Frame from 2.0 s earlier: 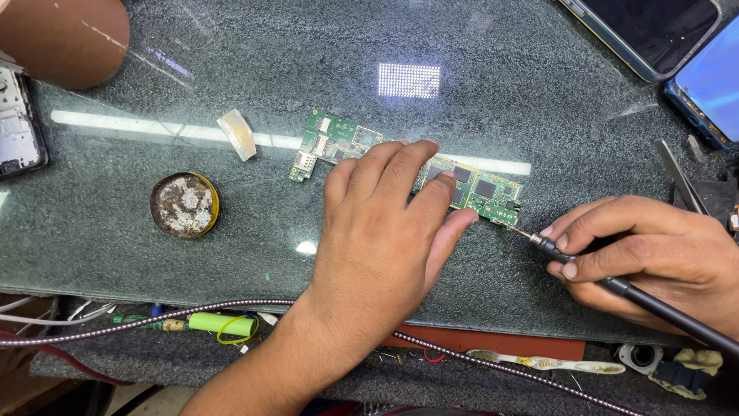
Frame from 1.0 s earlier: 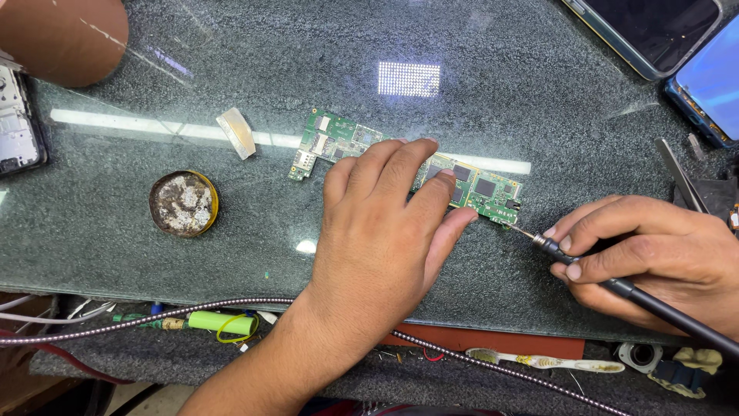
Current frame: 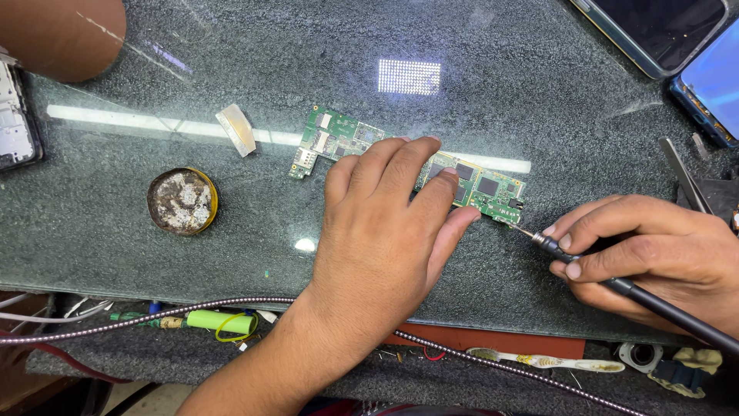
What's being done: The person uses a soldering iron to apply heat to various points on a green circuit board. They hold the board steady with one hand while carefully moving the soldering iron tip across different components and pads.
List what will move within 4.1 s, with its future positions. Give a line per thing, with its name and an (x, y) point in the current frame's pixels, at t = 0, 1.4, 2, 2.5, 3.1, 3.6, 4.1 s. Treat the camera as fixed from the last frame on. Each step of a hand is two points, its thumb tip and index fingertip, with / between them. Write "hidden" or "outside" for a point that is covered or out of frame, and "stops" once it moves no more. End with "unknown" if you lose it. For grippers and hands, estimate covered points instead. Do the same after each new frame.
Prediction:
green circuit board: (408, 168) (401, 177) (397, 182) (393, 181) stops
black soldering iron with braided cord: (628, 289) (642, 284) (638, 295) (634, 294) stops
left hand: (471, 222)/(449, 180) (461, 220)/(441, 179) (457, 231)/(433, 193) (457, 229)/(430, 194) (458, 230)/(430, 194) (458, 230)/(430, 192) (456, 232)/(429, 199)

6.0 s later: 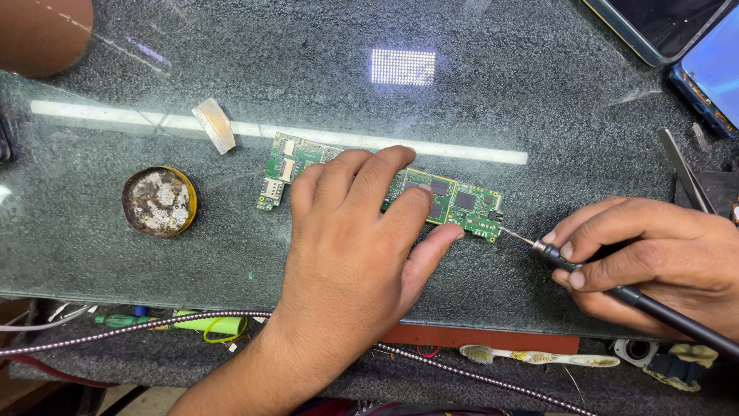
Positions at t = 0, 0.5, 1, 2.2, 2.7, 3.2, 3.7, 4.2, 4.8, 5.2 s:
black soldering iron with braided cord: (628, 296) (626, 300) (626, 299) (618, 300) (618, 300) stops
right hand: (568, 290)/(576, 281) (570, 298)/(578, 290) (570, 297)/(577, 291) (568, 299)/(565, 291) (569, 298)/(566, 290) (567, 300)/(565, 290) (563, 299)/(559, 288) stops

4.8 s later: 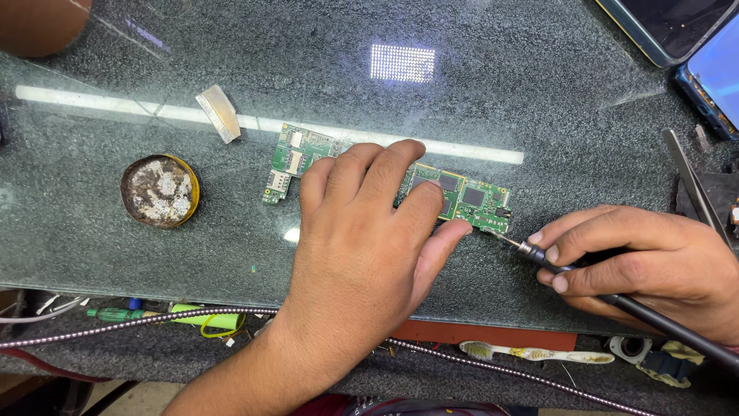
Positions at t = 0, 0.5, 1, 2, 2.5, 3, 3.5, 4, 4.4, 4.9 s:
green circuit board: (387, 183) (387, 183) (387, 183) (388, 184) (388, 184) (388, 185) (390, 189) (411, 193) (410, 180) (407, 172)
black soldering iron with braided cord: (619, 300) (617, 299) (619, 302) (625, 296) (624, 294) (624, 295) (646, 280) (686, 242) (712, 209) (677, 273)
right hand: (562, 297)/(557, 287) (563, 297)/(560, 286) (568, 301)/(567, 294) (566, 290)/(568, 282) (567, 288)/(569, 279) (565, 286)/(570, 279) (578, 265)/(592, 259) (601, 225)/(624, 210) (609, 189)/(626, 179) (588, 261)/(598, 253)

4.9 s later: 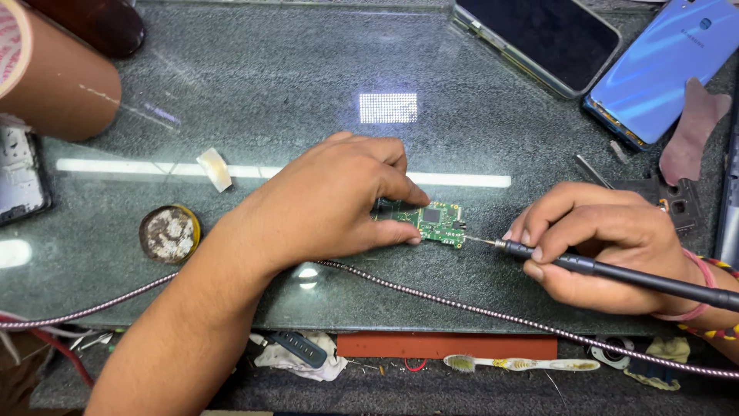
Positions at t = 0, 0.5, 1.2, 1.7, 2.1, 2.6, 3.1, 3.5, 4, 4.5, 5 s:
black soldering iron with braided cord: (606, 270) (594, 273) (583, 285) stops
right hand: (535, 271)/(538, 262) (526, 270)/(529, 261) (522, 283)/(528, 279) stops

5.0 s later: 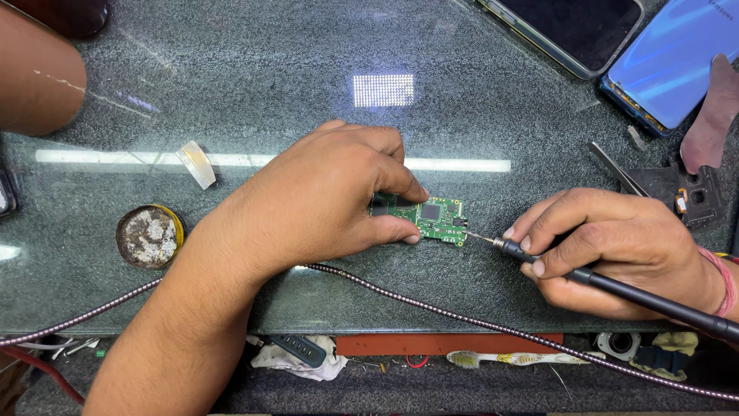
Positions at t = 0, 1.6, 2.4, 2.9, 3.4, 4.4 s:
green circuit board: (363, 206) (364, 206) (363, 208) (379, 206) (401, 239) (439, 281)
black soldering iron with braided cord: (606, 283) (607, 283) (611, 281) (614, 254) (624, 272) (552, 383)
left hand: (413, 244)/(422, 199) (415, 245)/(422, 201) (416, 246)/(421, 201) (426, 218)/(421, 177) (356, 289)/(355, 244) (429, 347)/(428, 302)
right hand: (539, 284)/(543, 278) (539, 281)/(550, 278) (538, 276)/(552, 274) (543, 244)/(561, 237) (546, 253)/(561, 246) (503, 351)/(522, 353)

